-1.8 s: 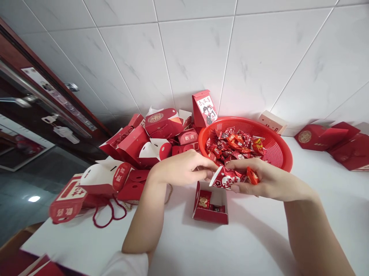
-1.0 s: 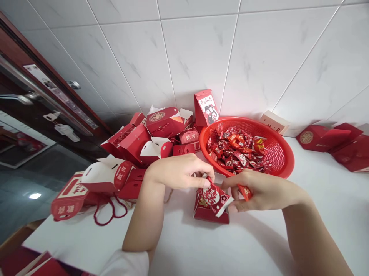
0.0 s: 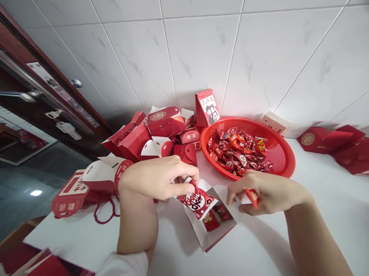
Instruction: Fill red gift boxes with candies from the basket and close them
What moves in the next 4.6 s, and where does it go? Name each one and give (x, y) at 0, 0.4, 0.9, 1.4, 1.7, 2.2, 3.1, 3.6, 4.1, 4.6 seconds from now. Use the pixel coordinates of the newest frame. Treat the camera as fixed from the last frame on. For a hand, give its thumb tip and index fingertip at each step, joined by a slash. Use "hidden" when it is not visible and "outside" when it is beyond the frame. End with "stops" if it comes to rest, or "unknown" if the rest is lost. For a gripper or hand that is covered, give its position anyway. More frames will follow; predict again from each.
small red gift box: (211, 220) (211, 220) (218, 225) (224, 229) (223, 238) (224, 251) (222, 232) (221, 235) (217, 218) (215, 214)
red and white candy packet: (197, 201) (205, 200) (215, 220) (217, 230) (216, 241) (215, 239) (215, 236) (214, 220) (213, 205) (206, 211)
orange-red wrapped candy: (252, 198) (248, 195) (251, 203) (251, 205) (249, 209) (252, 215) (249, 214) (246, 216) (250, 209) (246, 205)
left hand: (192, 186)/(189, 193) (199, 187)/(199, 197) (207, 206)/(207, 217) (209, 221)/(211, 221) (215, 232)/(211, 230) (215, 235)/(214, 238) (205, 215)/(204, 229) (209, 229)/(207, 236) (206, 187)/(201, 201) (191, 196)/(195, 205)
right hand: (245, 208)/(231, 211) (243, 204)/(229, 206) (251, 209)/(232, 214) (255, 208)/(239, 218) (255, 212)/(234, 220) (255, 220)/(240, 229) (252, 216)/(239, 222) (250, 219)/(236, 223) (253, 210)/(241, 216) (253, 202)/(239, 211)

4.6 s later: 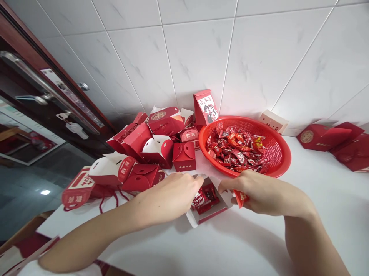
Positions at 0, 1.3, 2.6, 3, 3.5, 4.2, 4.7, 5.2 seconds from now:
small red gift box: (208, 203) (204, 203) (206, 205) (209, 209) (206, 214) (205, 209) stops
red and white candy packet: (199, 199) (201, 195) (207, 201) stops
orange-red wrapped candy: (240, 198) (233, 202) (232, 173) (216, 188) (198, 212) (199, 213) (199, 213) hidden
left hand: (188, 189)/(192, 197) (190, 193)/(201, 200) (217, 227)/(213, 175) (205, 217)/(212, 189) (202, 224)/(201, 176) (201, 215)/(197, 179) (190, 189)/(197, 190) (192, 195)/(199, 188)
right hand: (247, 195)/(233, 203) (236, 202)/(225, 205) (229, 174)/(223, 170) (220, 194)/(211, 196) (210, 203)/(209, 201) (235, 202)/(226, 193) (225, 232)/(223, 197) (220, 221)/(222, 191)

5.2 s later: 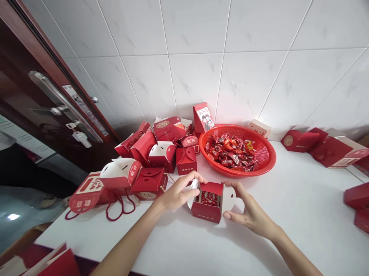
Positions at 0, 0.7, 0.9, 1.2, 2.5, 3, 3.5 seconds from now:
small red gift box: (209, 203) (211, 202) (212, 200) (212, 200) (222, 202) (263, 196) (339, 202)
left hand: (197, 191)/(202, 185) (205, 199)/(207, 188) (213, 197)/(209, 184) (207, 192)/(215, 183) (221, 202)/(219, 188) (210, 193)/(214, 190) (216, 200)/(218, 206)
right hand: (223, 211)/(223, 187) (223, 212)/(223, 181) (221, 210)/(223, 178) (221, 207)/(223, 179) (216, 215)/(223, 194) (265, 200)/(268, 187) (344, 197)/(348, 192)

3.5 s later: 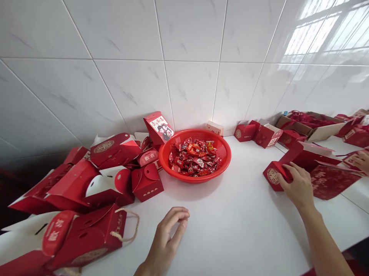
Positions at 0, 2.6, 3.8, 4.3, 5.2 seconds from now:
small red gift box: (243, 133) hidden (169, 222) (169, 221) (173, 217)
left hand: (187, 219)/(190, 224) (180, 208)/(183, 215) (166, 217)/(167, 235) (160, 220)/(165, 225) (159, 247)/(167, 189)

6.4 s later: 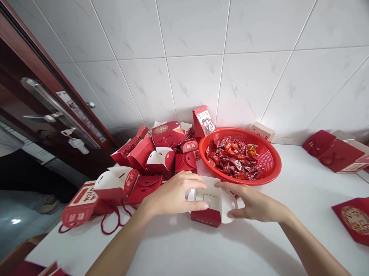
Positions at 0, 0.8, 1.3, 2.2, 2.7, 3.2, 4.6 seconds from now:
left hand: (208, 208)/(208, 191) (200, 238)/(205, 184) (205, 236)/(206, 179) (217, 165)/(218, 152) (219, 158)/(222, 155) (217, 156)/(221, 156) (216, 154)/(221, 156)
right hand: (229, 216)/(214, 186) (227, 221)/(211, 185) (228, 213)/(215, 184) (247, 153)/(245, 145) (256, 151)/(248, 150) (239, 169)/(233, 158) (239, 179)/(230, 166)

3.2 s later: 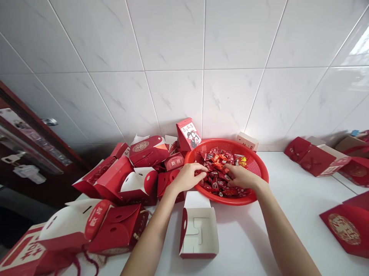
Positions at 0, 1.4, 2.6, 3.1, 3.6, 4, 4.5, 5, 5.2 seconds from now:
left hand: (205, 172)/(209, 172) (204, 171)/(209, 172) (206, 168)/(209, 165) (209, 171)/(209, 162) (221, 181)/(218, 166) (208, 164)/(213, 160) (209, 161)/(212, 161) (221, 168)/(213, 178) (220, 167)/(213, 177)
right hand: (229, 184)/(222, 172) (230, 196)/(220, 181) (227, 181)/(217, 176) (228, 166)/(226, 164) (219, 160)/(222, 162) (222, 158)/(225, 163) (224, 169)/(223, 171) (227, 170)/(213, 169) (224, 169)/(211, 163)

